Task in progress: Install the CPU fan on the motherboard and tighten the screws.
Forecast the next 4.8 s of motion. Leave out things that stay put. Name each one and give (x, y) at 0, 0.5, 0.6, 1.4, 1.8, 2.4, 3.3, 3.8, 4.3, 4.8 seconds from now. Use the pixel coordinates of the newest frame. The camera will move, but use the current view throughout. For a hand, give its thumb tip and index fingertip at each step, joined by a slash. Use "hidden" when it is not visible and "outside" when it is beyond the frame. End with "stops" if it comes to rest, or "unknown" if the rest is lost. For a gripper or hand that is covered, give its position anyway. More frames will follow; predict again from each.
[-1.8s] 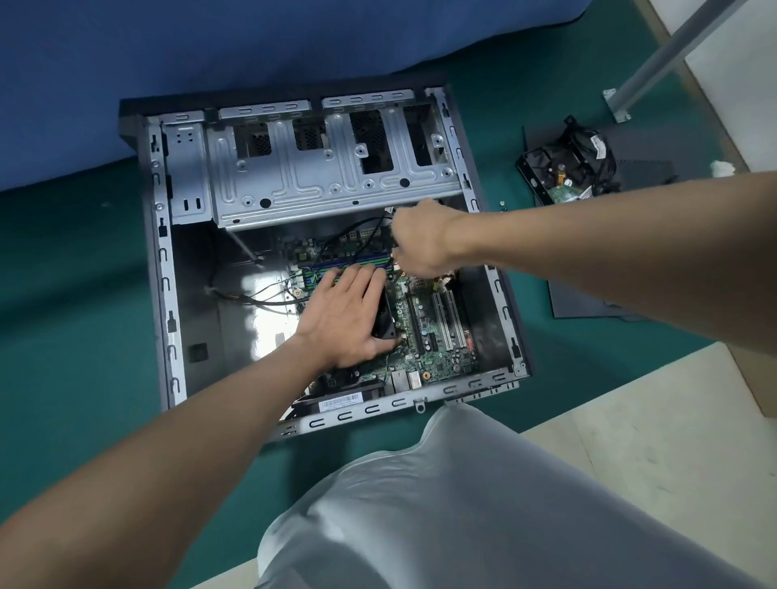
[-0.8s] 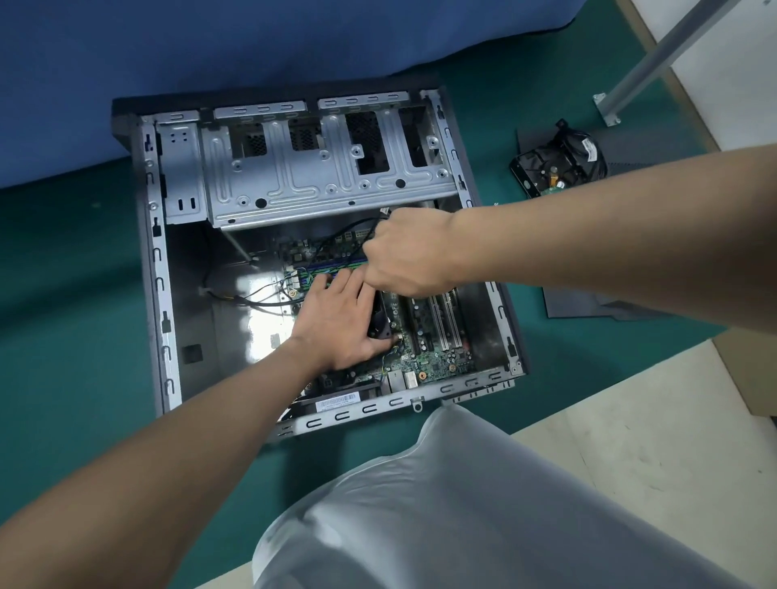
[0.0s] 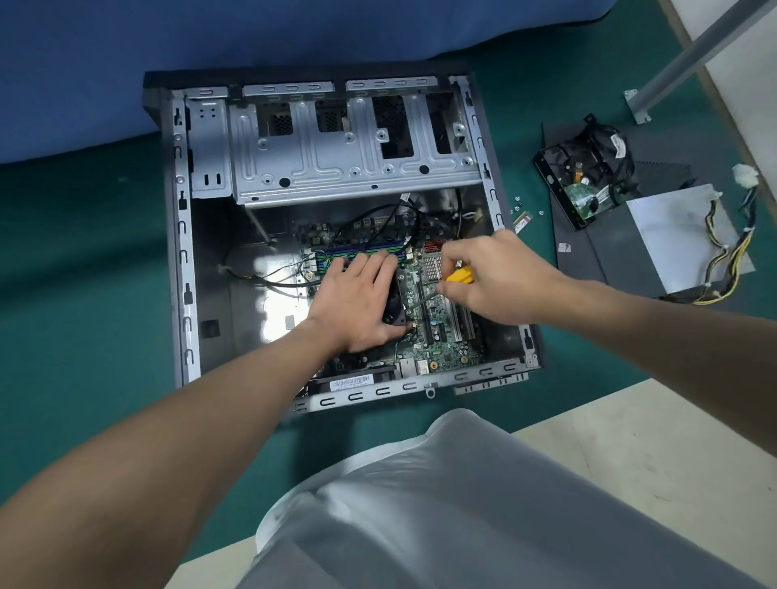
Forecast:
right hand: (432, 284)/(454, 285) (431, 290)/(455, 292) (430, 289)/(456, 290) (435, 282)/(420, 278) (421, 295)/(421, 291) (416, 293)/(432, 303) (413, 270)/(424, 275) (418, 293)/(423, 299) (407, 305)/(411, 307) (412, 277)/(413, 282)

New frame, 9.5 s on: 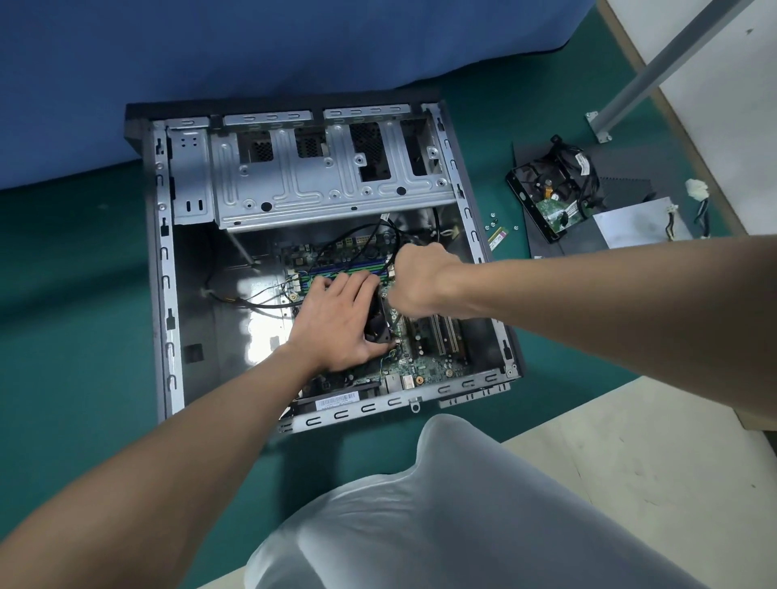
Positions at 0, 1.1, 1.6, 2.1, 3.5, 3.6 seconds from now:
yellow-handled screwdriver: hidden (346, 259) (337, 267) (333, 270) hidden hidden
left hand: (397, 340)/(370, 274) (370, 336)/(401, 302) (363, 340)/(397, 303) (359, 341)/(394, 309) (358, 336)/(399, 319) (359, 337)/(398, 321)
right hand: (409, 290)/(419, 298) (323, 261)/(330, 264) (316, 269)/(328, 275) (316, 273)/(327, 275) (293, 281)/(298, 276) (301, 270)/(302, 275)

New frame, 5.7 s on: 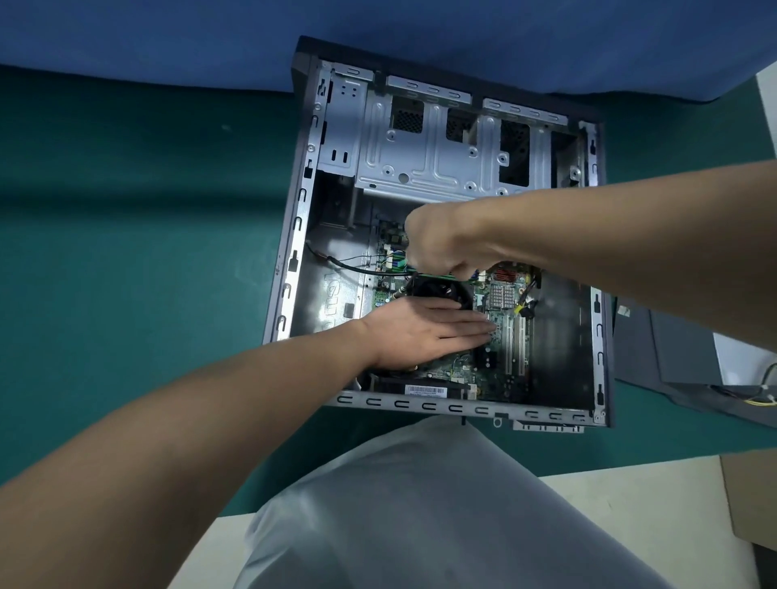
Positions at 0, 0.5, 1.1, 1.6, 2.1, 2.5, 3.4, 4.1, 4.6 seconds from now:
left hand: (442, 330)/(488, 330) (442, 331)/(489, 330) (436, 337)/(464, 313) (442, 328)/(484, 319) (442, 326)/(485, 320) stops

